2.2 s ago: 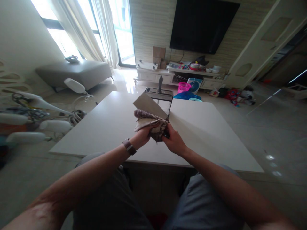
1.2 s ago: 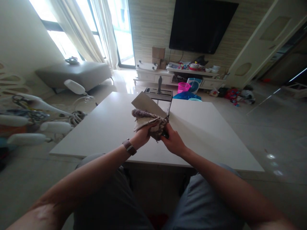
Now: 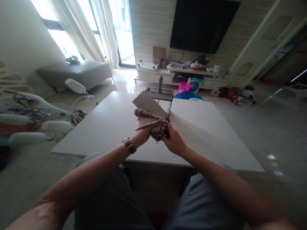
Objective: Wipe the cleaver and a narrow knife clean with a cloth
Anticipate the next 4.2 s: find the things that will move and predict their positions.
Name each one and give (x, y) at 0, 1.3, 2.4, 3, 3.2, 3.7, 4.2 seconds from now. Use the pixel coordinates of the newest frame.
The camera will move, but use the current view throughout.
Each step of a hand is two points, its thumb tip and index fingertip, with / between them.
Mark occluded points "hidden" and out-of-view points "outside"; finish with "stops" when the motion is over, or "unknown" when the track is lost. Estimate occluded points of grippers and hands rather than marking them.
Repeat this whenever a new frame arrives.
steel cleaver with black handle: (153, 107) (151, 108) (150, 117) stops
brown and beige cloth: (152, 123) (150, 122) (126, 107) (121, 106) (125, 107) stops
left hand: (161, 122)/(157, 117) (158, 120)/(156, 118) (135, 102)/(131, 99) (128, 101)/(126, 98) (131, 103)/(130, 99) (136, 103)/(133, 97) (134, 102)/(132, 100)
right hand: (162, 136)/(160, 128) (159, 137)/(160, 130) (159, 139)/(163, 135) stops

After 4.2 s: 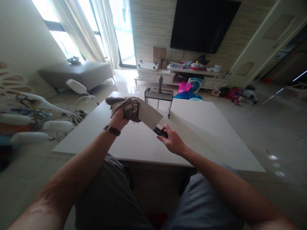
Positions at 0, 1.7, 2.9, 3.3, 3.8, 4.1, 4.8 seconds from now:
steel cleaver with black handle: (149, 116) (150, 116) (152, 115) (150, 115) (156, 110) (153, 105) (152, 106)
brown and beige cloth: (126, 107) (124, 105) (134, 109) (127, 106) (141, 114) (145, 116) (147, 119)
left hand: (133, 101)/(131, 99) (134, 104)/(127, 94) (142, 105)/(140, 102) (134, 102)/(133, 98) (148, 110)/(147, 107) (152, 111)/(151, 109) (153, 115)/(151, 113)

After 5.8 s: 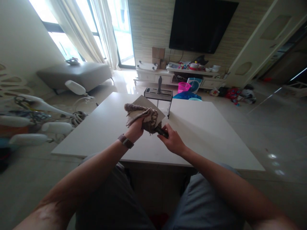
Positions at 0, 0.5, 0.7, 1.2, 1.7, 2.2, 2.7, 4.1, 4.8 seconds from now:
steel cleaver with black handle: (153, 107) (152, 109) (152, 107) (153, 107) (155, 106) (155, 108) (155, 111) (153, 119) (154, 119)
brown and beige cloth: (143, 117) (150, 123) (151, 122) (151, 122) (149, 121) (146, 118) (135, 110) (132, 114) (133, 115)
left hand: (151, 113)/(150, 111) (158, 121)/(156, 119) (156, 121)/(155, 117) (157, 120)/(156, 118) (158, 120)/(156, 117) (153, 115)/(152, 113) (142, 106)/(140, 101) (138, 112)/(138, 107) (142, 114)/(141, 110)
right hand: (158, 136)/(161, 132) (160, 136)/(159, 129) (160, 136)/(158, 128) (162, 134)/(162, 127) (165, 131)/(168, 127) (163, 133)/(167, 130) (162, 134)/(166, 131) (168, 136)/(170, 133) (169, 136)/(171, 133)

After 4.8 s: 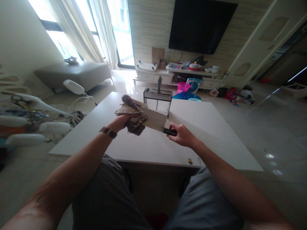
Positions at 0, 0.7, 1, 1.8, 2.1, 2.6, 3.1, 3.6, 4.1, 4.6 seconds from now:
steel cleaver with black handle: (154, 119) (154, 120) (154, 119) (154, 118) (154, 119) (154, 119) (153, 118) (166, 103) (158, 107) (155, 109)
brown and beige cloth: (133, 116) (133, 116) (132, 115) (132, 113) (132, 114) (133, 114) (130, 112) (136, 111) (145, 117) (144, 117)
left hand: (141, 115)/(141, 110) (140, 114)/(140, 110) (140, 113)/(140, 110) (139, 110)/(139, 108) (139, 110)/(139, 109) (140, 111)/(139, 109) (137, 108)/(137, 106) (133, 106)/(135, 102) (144, 113)/(146, 110) (148, 113)/(149, 110)
right hand: (168, 136)/(170, 133) (169, 136)/(170, 133) (169, 135)/(171, 132) (168, 135)/(170, 132) (168, 136)/(170, 132) (169, 135)/(170, 132) (170, 132)/(172, 129) (174, 120)/(177, 122) (169, 122)/(166, 127) (163, 126)/(163, 131)

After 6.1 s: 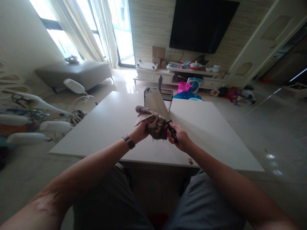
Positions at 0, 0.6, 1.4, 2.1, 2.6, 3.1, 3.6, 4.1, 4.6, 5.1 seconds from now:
steel cleaver with black handle: (158, 106) (156, 113) (180, 99) (180, 101) (183, 93) (183, 85) (178, 82) (186, 96) (185, 123) (181, 129)
brown and beige cloth: (153, 123) (138, 112) (141, 116) (158, 141) stops
left hand: (155, 118)/(156, 117) (144, 108)/(144, 105) (130, 105)/(141, 106) (153, 121)/(158, 131) (151, 132)/(152, 123) (152, 132)/(155, 128) (152, 132)/(154, 128) (153, 140)/(156, 130) (155, 146)/(158, 130) (155, 144)/(158, 129)
right hand: (169, 122)/(168, 128) (166, 125)/(165, 130) (185, 113)/(184, 118) (186, 118)/(185, 117) (194, 110)/(196, 108) (198, 83)/(197, 79) (190, 77)/(189, 73) (201, 91)/(209, 92) (195, 129)/(196, 132) (187, 141)/(189, 142)

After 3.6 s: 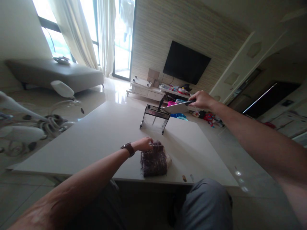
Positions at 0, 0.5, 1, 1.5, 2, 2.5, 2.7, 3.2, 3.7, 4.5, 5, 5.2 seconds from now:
steel cleaver with black handle: (179, 107) (185, 119) (181, 141) (177, 146) stops
left hand: (152, 148)/(153, 144) (152, 156)/(155, 146) (153, 163)/(155, 146) (153, 160)/(155, 145) (156, 153)/(155, 150) (151, 142)/(151, 142) (150, 142)/(149, 144) (146, 144)/(145, 141) (146, 146)/(145, 144) (149, 146)/(151, 141) (151, 148)/(152, 149) (150, 146)/(151, 146)
right hand: (189, 106)/(188, 103) (196, 117)/(202, 119) (188, 146)/(190, 149) (181, 158)/(183, 159) (179, 155)/(181, 155) (168, 156)/(168, 156) (167, 153)/(169, 154) (166, 150)/(167, 148) (166, 157)/(166, 156) (166, 157)/(167, 158) (169, 156)/(171, 157) (168, 155)/(171, 156)

